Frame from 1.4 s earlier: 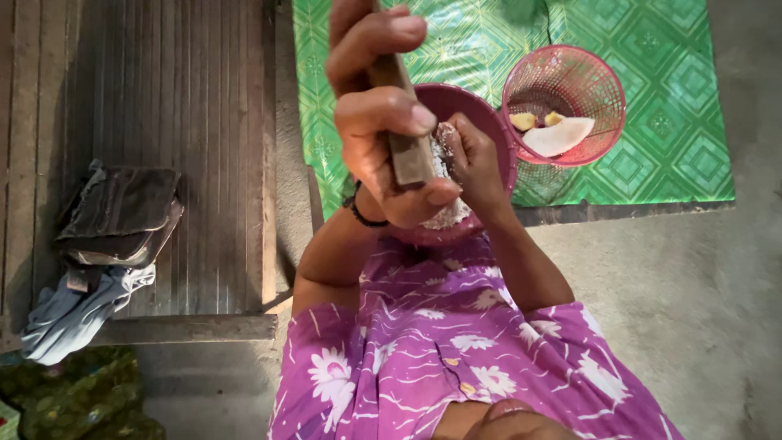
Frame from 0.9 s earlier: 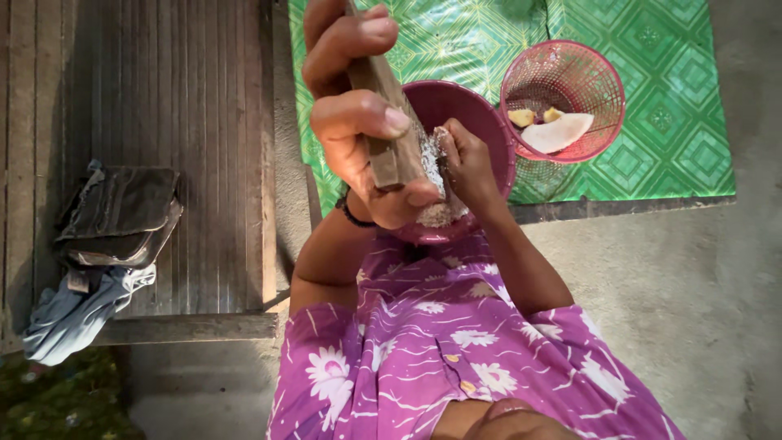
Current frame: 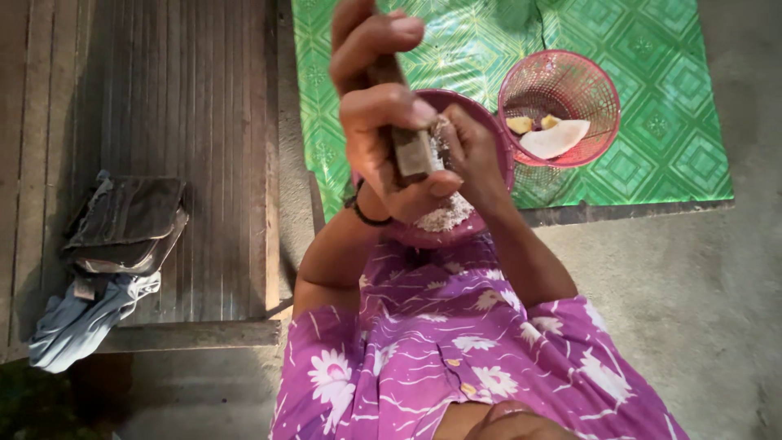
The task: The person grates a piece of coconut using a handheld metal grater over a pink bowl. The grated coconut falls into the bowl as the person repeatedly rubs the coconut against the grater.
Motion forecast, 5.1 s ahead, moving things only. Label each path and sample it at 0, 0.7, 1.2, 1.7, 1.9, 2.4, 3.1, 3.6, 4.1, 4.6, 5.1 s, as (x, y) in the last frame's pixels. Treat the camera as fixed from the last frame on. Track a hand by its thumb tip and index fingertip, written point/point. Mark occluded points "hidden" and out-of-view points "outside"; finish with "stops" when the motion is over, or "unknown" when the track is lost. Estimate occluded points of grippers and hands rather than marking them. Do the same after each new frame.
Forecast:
small coconut piece: (441, 144) (446, 145) (441, 169) (444, 161) (440, 162) (440, 164) (440, 165) (454, 153) (451, 155) (442, 170) (448, 153)
left hand: (454, 184)/(413, 107) (459, 179)/(417, 102) (430, 185)/(389, 115) (448, 190)/(407, 112) (432, 180)/(399, 106) (434, 191)/(391, 120) (435, 177)/(395, 109) (470, 187)/(434, 112) (473, 178)/(435, 103) (429, 187)/(388, 117) (462, 179)/(427, 101)
right hand: (440, 123)/(438, 134) (448, 129)/(443, 140) (444, 149)/(444, 144) (452, 150)/(446, 144) (446, 149)/(445, 141) (446, 150)/(444, 147) (443, 147)/(440, 147) (453, 137)/(447, 150) (449, 144)/(442, 150) (443, 152)/(444, 150) (454, 144)/(447, 152)

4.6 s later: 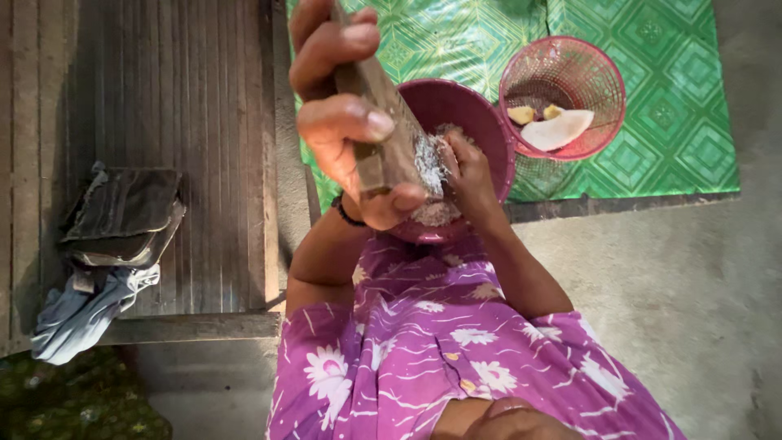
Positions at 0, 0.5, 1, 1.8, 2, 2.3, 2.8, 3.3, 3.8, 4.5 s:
wooden grater with metal teeth: (384, 119) (404, 116) (422, 111) (409, 120) (386, 119) (400, 126) (382, 121) (392, 113) (426, 106) (421, 108)
small coconut piece: (441, 163) (447, 147) (457, 140) (452, 150) (440, 153) (447, 154) (443, 156) (443, 148) (455, 136) (453, 141)
left hand: (423, 190)/(380, 119) (458, 182)/(422, 100) (475, 188)/(441, 100) (467, 183)/(427, 100) (433, 184)/(386, 110) (455, 190)/(417, 112) (437, 184)/(390, 107) (446, 188)/(404, 110) (476, 183)/(443, 98) (476, 181)/(439, 96)
right hand: (442, 145)/(443, 143) (452, 138)/(445, 146) (457, 133)/(443, 120) (455, 136)/(452, 148) (442, 137)/(440, 143) (447, 139)/(442, 149) (441, 137)/(440, 133) (449, 138)/(444, 142) (455, 129)/(445, 130) (452, 131)/(445, 138)

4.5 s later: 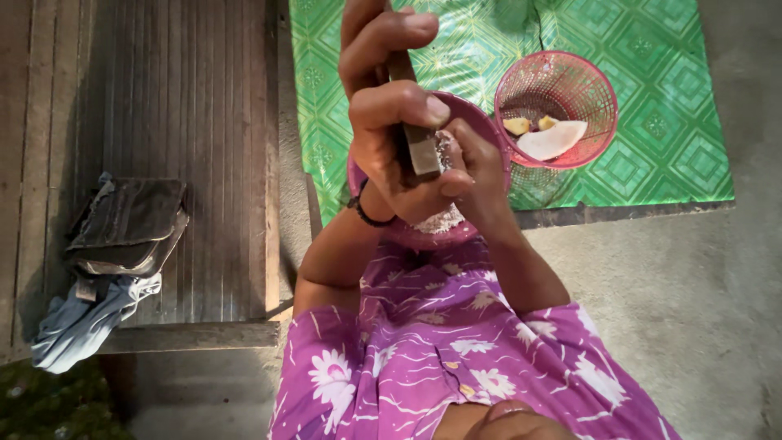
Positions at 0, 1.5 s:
right hand: (447, 140)/(441, 148) (453, 141)/(439, 130)

